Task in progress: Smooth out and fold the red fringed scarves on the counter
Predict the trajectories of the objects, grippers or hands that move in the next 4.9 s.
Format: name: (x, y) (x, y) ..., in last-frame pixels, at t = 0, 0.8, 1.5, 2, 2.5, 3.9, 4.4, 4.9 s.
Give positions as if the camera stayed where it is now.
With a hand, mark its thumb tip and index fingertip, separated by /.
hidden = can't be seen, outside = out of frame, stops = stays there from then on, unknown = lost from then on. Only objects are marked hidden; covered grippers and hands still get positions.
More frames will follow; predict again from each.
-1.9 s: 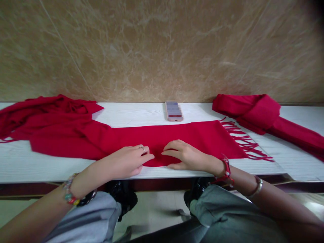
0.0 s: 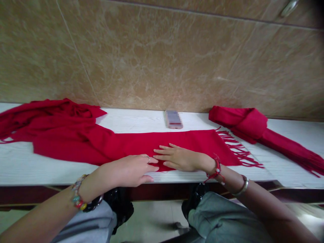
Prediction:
long red fringed scarf: (130, 146) (132, 143) (132, 143) (132, 143) (132, 143) (128, 154) stops
left hand: (153, 179)/(159, 172) (155, 165)/(159, 172) (162, 159)/(160, 142) (161, 155)/(158, 139) (138, 149)/(140, 136) (99, 139)/(103, 142) (61, 133)/(75, 135) (35, 143)/(55, 137)
right hand: (165, 163)/(154, 157) (172, 143)/(168, 132) (203, 138)/(199, 132) (193, 141)/(188, 133) (164, 152)/(158, 140) (162, 156)/(155, 146) unknown

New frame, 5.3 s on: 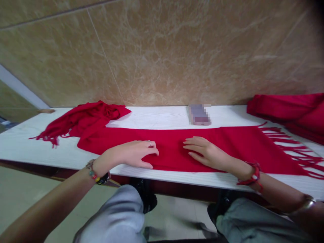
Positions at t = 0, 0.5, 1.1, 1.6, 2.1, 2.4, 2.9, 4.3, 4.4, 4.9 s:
left hand: (153, 166)/(159, 157) (157, 156)/(166, 155) (153, 159)/(161, 162) (159, 163)/(167, 163) (157, 150)/(164, 149) (152, 160)/(166, 159) (168, 164)/(172, 144) (158, 164)/(165, 167) (162, 170)/(169, 168) (173, 166)/(172, 163)
right hand: (190, 153)/(182, 149) (190, 167)/(183, 164) (193, 167)/(190, 169) (191, 168)/(185, 166) (192, 164)/(189, 166) (190, 166)/(186, 166) (187, 175)/(174, 168) (188, 171)/(184, 171) (187, 172)/(182, 170) (186, 173)/(180, 170)

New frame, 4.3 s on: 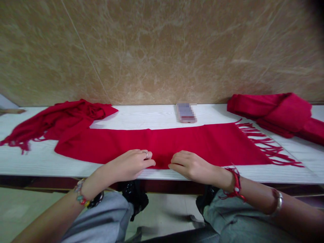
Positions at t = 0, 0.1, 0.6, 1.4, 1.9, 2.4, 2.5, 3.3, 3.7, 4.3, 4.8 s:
left hand: (145, 164)/(153, 167) (149, 170)/(156, 167) (159, 165)/(160, 162) (144, 138)/(142, 131) (149, 140)/(147, 130) (158, 161)/(155, 138) (153, 167)/(152, 141) (137, 155)/(139, 158) (140, 170)/(146, 168) (144, 174)/(147, 168) (138, 175)/(144, 171)
right hand: (173, 169)/(170, 169) (173, 169)/(168, 168) (172, 170)/(167, 168) (172, 170)/(166, 168) (171, 173)/(161, 165) (176, 164)/(169, 146) (176, 164)/(169, 146) (156, 160)/(158, 163) (156, 172)/(153, 169) (156, 158)/(147, 152) (152, 156)/(140, 150)

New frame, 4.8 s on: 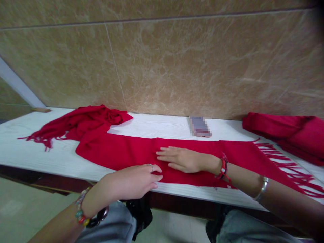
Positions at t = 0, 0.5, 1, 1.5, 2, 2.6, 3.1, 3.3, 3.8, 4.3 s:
left hand: (156, 186)/(161, 182) (153, 191)/(158, 184) (148, 188)/(156, 182) (146, 184)/(152, 185) (142, 185)/(155, 181) (143, 181)/(154, 181) (156, 161)/(157, 150) (162, 173)/(160, 151) (166, 178)/(173, 160) (163, 174)/(170, 173)
right hand: (169, 166)/(157, 159) (159, 170)/(147, 163) (163, 168)/(150, 164) (160, 174)/(156, 174) (156, 166)/(150, 166) (154, 162)/(146, 155) (165, 170)/(162, 151) (172, 163)/(170, 147) (190, 161)/(187, 146) (195, 179)/(188, 178)

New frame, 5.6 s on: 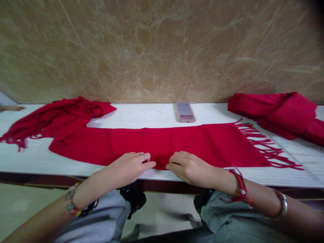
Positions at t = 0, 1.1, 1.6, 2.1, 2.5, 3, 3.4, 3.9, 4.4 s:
left hand: (144, 166)/(152, 167) (140, 198)/(155, 164) (134, 199)/(154, 164) (134, 188)/(154, 164) (151, 170)/(158, 162) (154, 159)/(158, 159) (155, 158)/(158, 163) (164, 173)/(168, 169) (164, 156)/(169, 155)
right hand: (170, 170)/(168, 170) (160, 143)/(156, 139) (149, 134)/(145, 128) (165, 140)/(161, 131) (171, 164)/(164, 146) (179, 166)/(176, 160) (186, 165)/(186, 169) (185, 174)/(181, 170) (187, 176)/(176, 171)

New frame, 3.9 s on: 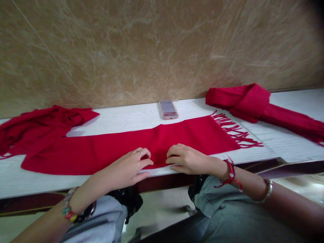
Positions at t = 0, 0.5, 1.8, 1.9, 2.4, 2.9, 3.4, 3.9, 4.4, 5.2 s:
left hand: (151, 170)/(155, 166) (150, 155)/(156, 153) (146, 157)/(143, 139) (141, 162)/(142, 144) (128, 163)/(135, 160) (128, 162)/(132, 165) (129, 171)/(139, 168) (136, 173)/(140, 170) (128, 164)/(138, 163) (141, 164)/(146, 164)
right hand: (170, 167)/(167, 165) (172, 169)/(163, 166) (161, 153)/(156, 140) (162, 153)/(157, 140) (150, 161)/(144, 158) (152, 158)/(154, 162) (157, 169)/(153, 167) (149, 155)/(144, 157) (157, 165)/(151, 162) (159, 162)/(154, 166)

